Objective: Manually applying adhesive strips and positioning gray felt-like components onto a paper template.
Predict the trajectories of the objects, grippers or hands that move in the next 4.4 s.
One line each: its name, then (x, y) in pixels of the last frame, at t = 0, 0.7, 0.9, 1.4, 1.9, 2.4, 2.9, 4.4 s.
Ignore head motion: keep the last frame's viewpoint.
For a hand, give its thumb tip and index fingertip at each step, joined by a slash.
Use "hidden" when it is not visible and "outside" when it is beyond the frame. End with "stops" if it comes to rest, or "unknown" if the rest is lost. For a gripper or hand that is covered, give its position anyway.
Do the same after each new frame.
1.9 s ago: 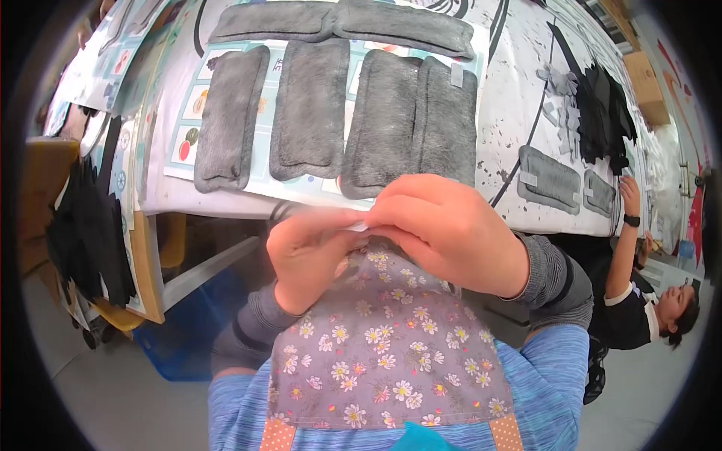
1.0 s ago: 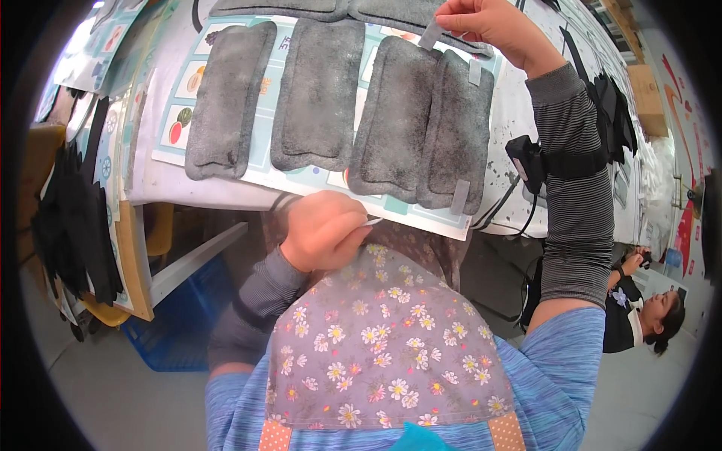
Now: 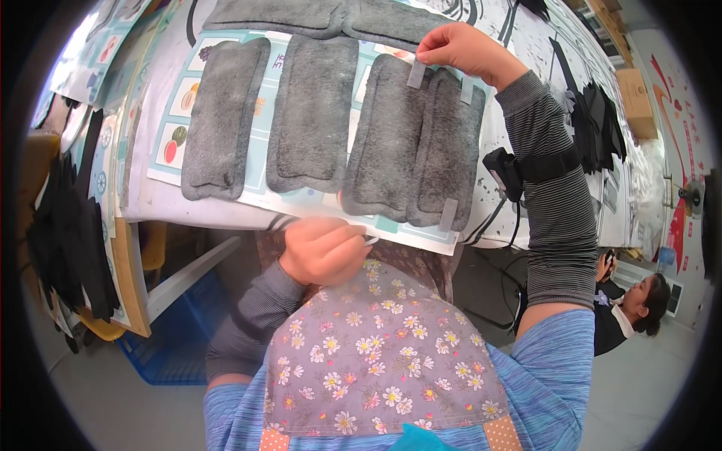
small gray adhesive strip: (371, 240) (372, 241) (372, 240) (371, 239) (378, 272) (418, 206) (391, 203) (395, 200)
left hand: (359, 242)/(355, 241) (360, 246)/(360, 241) (360, 246)/(360, 241) (360, 243)/(358, 240) (372, 280)/(375, 270) (343, 210)/(352, 200) (354, 225)/(364, 222) (360, 226)/(366, 219)
right hand: (419, 57)/(419, 57) (411, 64)/(416, 61) (412, 63)/(420, 64) (411, 79)/(433, 69) (410, 279)/(397, 274) (425, 241)/(425, 225) (402, 238)/(397, 221) (409, 234)/(405, 215)

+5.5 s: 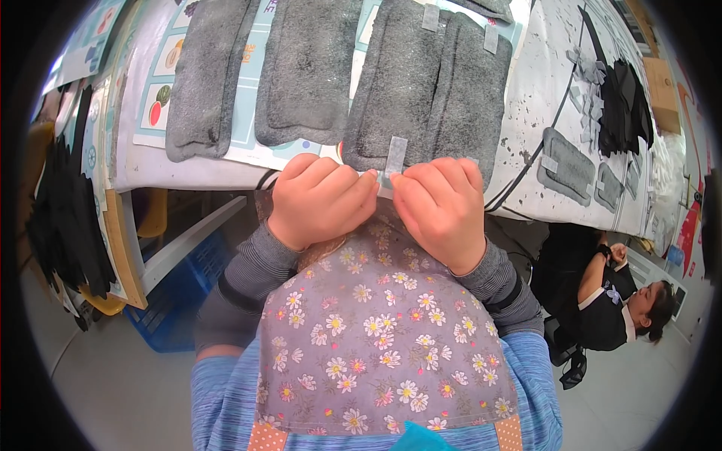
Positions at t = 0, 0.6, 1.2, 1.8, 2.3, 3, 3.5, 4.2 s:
small gray adhesive strip: hidden hidden hidden hidden (522, 127) (328, 207) (328, 138) (320, 130)
left hand: (365, 184)/(370, 176) (363, 182)/(365, 181) (353, 183)/(361, 178) (345, 181)/(356, 180) (367, 201)/(369, 178) (348, 222)/(350, 197) (304, 184)/(297, 180) (305, 187)/(304, 173)
right hand: (404, 196)/(403, 180) (400, 186)/(399, 170) (402, 216)/(406, 212) (564, 98)/(563, 88) (531, 129)/(533, 110) (360, 209)/(345, 195) (348, 127)/(346, 117) (338, 108)/(343, 106)

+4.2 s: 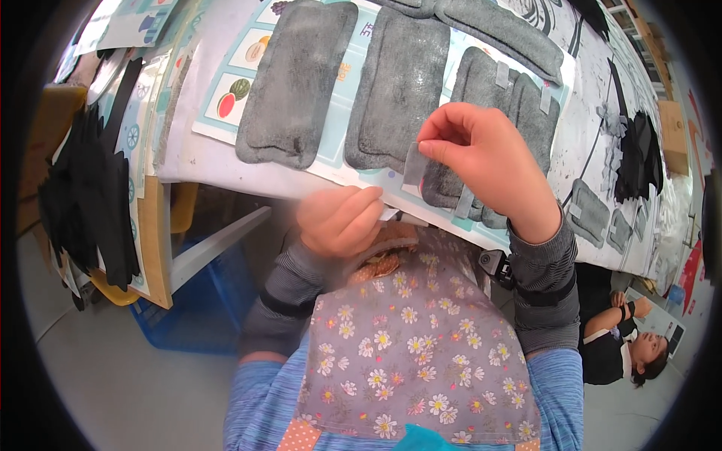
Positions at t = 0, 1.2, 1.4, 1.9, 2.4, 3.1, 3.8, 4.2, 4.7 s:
small gray adhesive strip: (415, 165) (437, 160) (434, 158) (397, 165) (396, 161) (397, 156) stops
small gray adhesive strip: (388, 214) (390, 217) (390, 218) (390, 222) (395, 213) (399, 200) (363, 203) (300, 178) (291, 149)
right hand: (428, 147)/(431, 145) (451, 142)/(465, 133) (449, 140)/(465, 133) (412, 143)/(425, 134) (412, 140)/(422, 132) (404, 147)/(415, 134) (384, 210)/(379, 193) (328, 161)/(331, 150) (293, 125)/(314, 114)

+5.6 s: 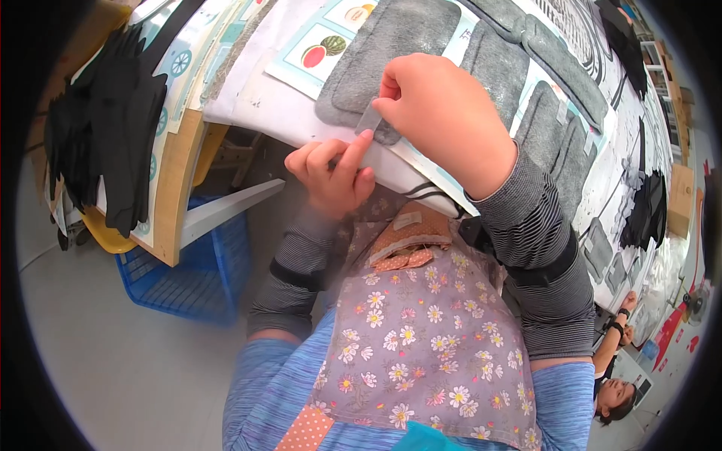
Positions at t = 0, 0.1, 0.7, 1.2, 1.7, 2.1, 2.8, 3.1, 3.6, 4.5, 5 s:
printed paper template: (494, 95) (494, 95) (494, 95) (494, 95) (494, 95) (494, 95) (494, 95) (457, 70) (461, 65) (450, 69) (447, 69)
gray felt pad: (384, 54) (384, 54) (384, 54) (384, 54) (384, 54) (384, 54) (419, 35) outside outside hidden hidden
gray felt pad: (494, 77) (494, 77) (494, 77) (494, 77) (494, 77) (494, 77) (493, 90) (437, 33) (467, 17) (483, 45) (479, 45)
gray felt pad: (541, 130) (541, 130) (541, 130) (541, 130) (541, 130) (541, 130) (528, 146) (438, 101) (410, 53) (405, 52) (403, 54)
gray felt pad: (573, 163) (573, 163) (573, 163) (573, 163) (573, 163) (573, 163) (571, 194) (449, 163) (362, 94) (344, 90) (341, 92)
gray felt pad: (496, 15) (496, 15) (496, 15) (496, 15) (496, 15) (496, 15) outside outside (559, 58) (557, 76) (554, 76)
gray felt pad: (566, 70) (566, 70) (566, 70) (566, 70) (566, 70) (566, 70) (569, 78) (527, 100) (485, 145) (482, 129) (485, 126)
small gray adhesive strip: (562, 113) (562, 113) (562, 113) (562, 113) (562, 113) (562, 113) (561, 111) (500, 106) (445, 95) (434, 90) (432, 90)
small gray adhesive strip: (516, 214) (516, 214) (516, 214) (516, 214) (516, 214) (516, 214) (513, 205) (364, 126) (343, 5) outside outside
small gray adhesive strip: (476, 157) (476, 157) (476, 157) (476, 157) (476, 157) (476, 157) (479, 146) (370, 42) outside hidden hidden
small gray adhesive strip: (369, 120) (368, 120) (373, 119) (357, 112) (357, 112) (357, 112) (356, 86) outside hidden hidden hidden
small gray adhesive strip: hidden hidden hidden hidden hidden (601, 187) (619, 196) (604, 202) (561, 197) (444, 205) (437, 208)
left hand: (370, 168)/(364, 133) (368, 164)/(362, 132) (367, 153)/(366, 129) (316, 147)/(312, 123) (427, 214)/(431, 211) (446, 231)/(439, 239) (462, 215)/(465, 231) (289, 139)/(308, 132) (414, 250)/(413, 260) (401, 215)/(414, 190) (410, 207)/(417, 180)
right hand: (385, 101)/(400, 94) (384, 102)/(399, 96) (391, 95)/(416, 73) (608, 192)/(602, 190) (597, 205)/(605, 203) (602, 197)/(605, 194) (618, 201)/(618, 188) (601, 208)/(599, 197) (568, 207)/(564, 200) (466, 191)/(465, 182) (454, 191)/(453, 184)

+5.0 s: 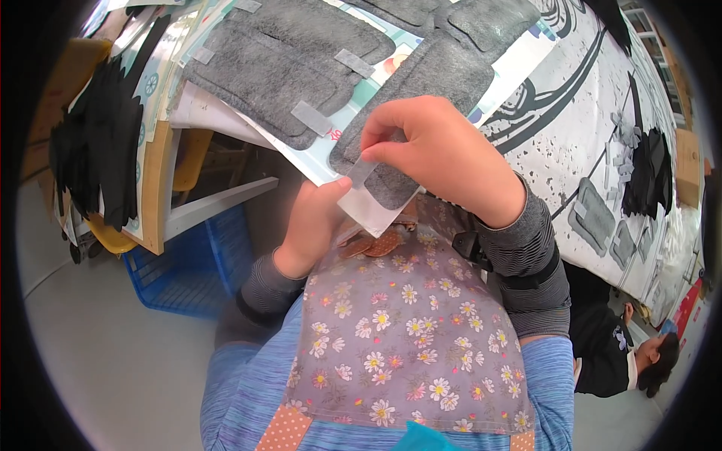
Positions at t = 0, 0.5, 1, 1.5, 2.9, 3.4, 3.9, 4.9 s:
printed paper template: (367, 39) (366, 41) (375, 40) (368, 46) (377, 62) (369, 58) stops
gray felt pad: hidden hidden hidden outside (482, 20) (480, 22) (476, 21) (487, 24)
gray felt pad: (395, 9) (394, 10) outside outside (388, 14) (381, 15) (375, 13) (381, 13)
gray felt pad: (316, 37) (318, 39) (320, 28) (310, 12) (309, 7) stops
gray felt pad: (263, 83) (265, 86) (259, 78) (242, 42) (244, 20) (246, 13) stops
gray felt pad: (493, 21) (493, 22) (493, 17) (499, 59) (464, 110) (438, 118) (419, 118) (422, 118)
gray felt pad: (423, 88) (422, 92) (424, 94) (355, 121) (292, 124) (274, 123) stops
small gray adhesive strip: (354, 63) (356, 65) (355, 63) (316, 58) (291, 52) (284, 51) (279, 53) (287, 50)
small gray adhesive strip: (247, 6) (248, 5) (249, 2) outside outside outside outside outside
small gray adhesive strip: (361, 173) (360, 176) (368, 160) (277, 147) (213, 136) (200, 128) stops
small gray adhesive strip: hidden hidden hidden hidden (578, 155) (531, 126) (494, 123) (489, 125)
left hand: (343, 177)/(359, 153) (350, 183)/(352, 157) (357, 169)/(359, 167) (269, 151)/(267, 132) (201, 138)/(211, 122) (188, 131)/(189, 108) stops
right hand: (376, 152)/(377, 146) (377, 154)/(381, 151) (391, 146)/(408, 136) (528, 148)/(527, 166) (585, 165)/(580, 153) (571, 142)/(565, 136) (546, 132)/(538, 129) (530, 131)/(540, 132)

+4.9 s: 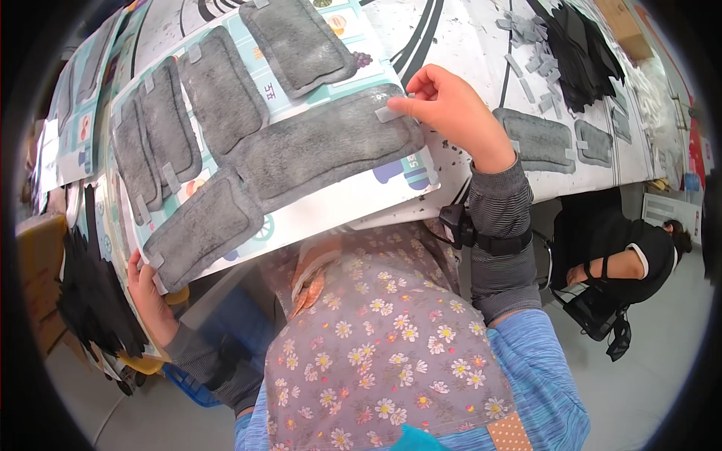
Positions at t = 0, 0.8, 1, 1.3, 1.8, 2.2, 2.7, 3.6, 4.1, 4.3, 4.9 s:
gray felt pad: (327, 144) (358, 135) (356, 136) (356, 135) (355, 134) (353, 138) (361, 134) (348, 137) stops
gray felt pad: (203, 229) (208, 221) (206, 221) (209, 219) (213, 220) (208, 220) (194, 221) (182, 232) stops
small gray adhesive strip: (156, 260) (157, 253) (154, 253) (158, 252) (163, 251) (159, 256) (145, 258) (135, 268) stops
small gray adhesive strip: (389, 113) (381, 123) (377, 122) (377, 122) (376, 121) (379, 125) (409, 118) (401, 116) stops
small gray adhesive strip: hidden hidden hidden hidden hidden hidden hidden (496, 66) (272, 161) (248, 251) (235, 264)
left hand: (147, 267)/(141, 248) (144, 262)/(135, 255) (143, 263)/(138, 258) (147, 259)/(148, 259) (153, 259)/(153, 260) (152, 262)/(154, 265) (126, 264)/(117, 258) (271, 270)/(270, 268) (244, 257)/(234, 243) (252, 256)/(243, 241) (246, 266)/(237, 255)
right hand: (398, 106)/(413, 98) (403, 115)/(422, 111) (404, 115)/(423, 115) (406, 117)/(426, 120) (405, 114)/(420, 120) (410, 116)/(423, 124) (430, 112)/(440, 107) (494, 72)/(505, 72) (294, 160)/(282, 148) (260, 248)/(258, 236) (242, 261)/(247, 251)

